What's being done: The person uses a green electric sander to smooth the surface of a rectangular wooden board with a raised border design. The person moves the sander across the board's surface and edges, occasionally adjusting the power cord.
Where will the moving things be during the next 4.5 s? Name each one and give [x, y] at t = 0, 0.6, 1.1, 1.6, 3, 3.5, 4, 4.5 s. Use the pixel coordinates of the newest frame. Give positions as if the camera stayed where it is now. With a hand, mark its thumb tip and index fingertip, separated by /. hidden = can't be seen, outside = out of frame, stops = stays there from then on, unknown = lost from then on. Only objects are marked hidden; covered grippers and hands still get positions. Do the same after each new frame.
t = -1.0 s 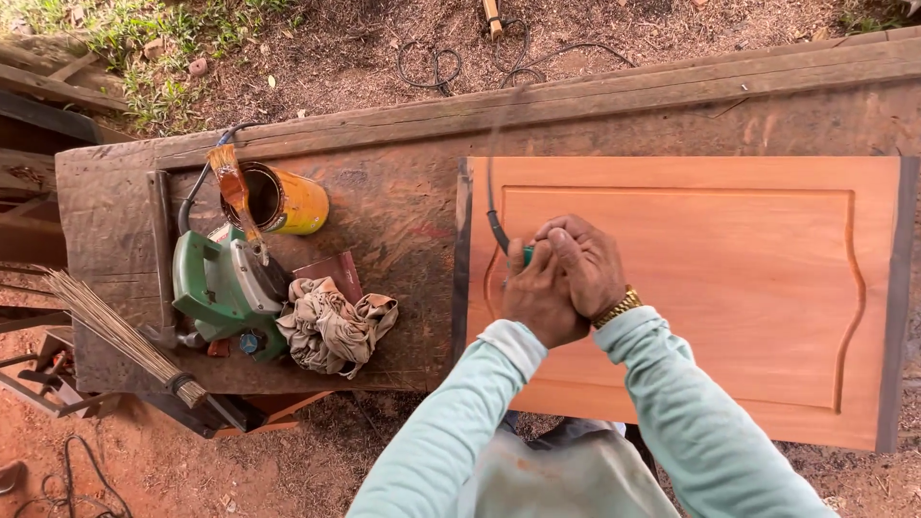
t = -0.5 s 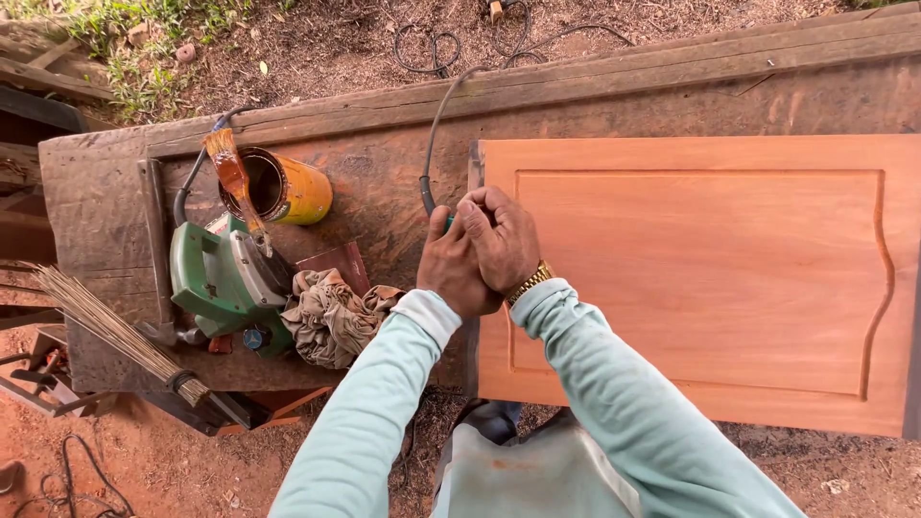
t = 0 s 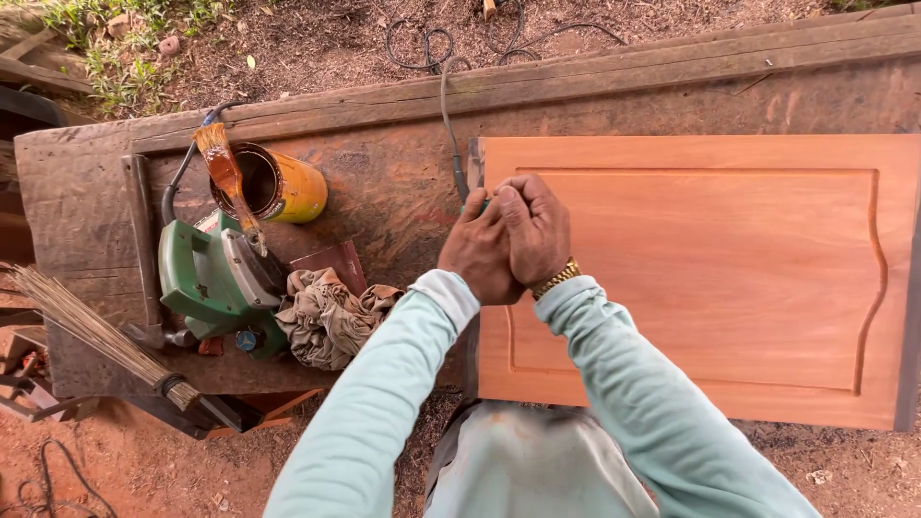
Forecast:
green corded electric sander: [494, 235] [506, 224] [499, 225] [476, 233] [563, 272] [459, 250] [604, 243] [818, 248]
left hand: [525, 261]/[531, 214] [537, 257]/[547, 214] [531, 259]/[545, 215] [512, 260]/[523, 218] [617, 300]/[623, 261] [512, 283]/[513, 239] [637, 277]/[647, 245] [852, 291]/[870, 255]
right hand: [506, 187]/[501, 193] [529, 185]/[519, 187] [524, 184]/[516, 189] [495, 188]/[493, 190] [624, 230]/[601, 231] [481, 218]/[476, 218] [631, 211]/[614, 208] [890, 226]/[856, 221]

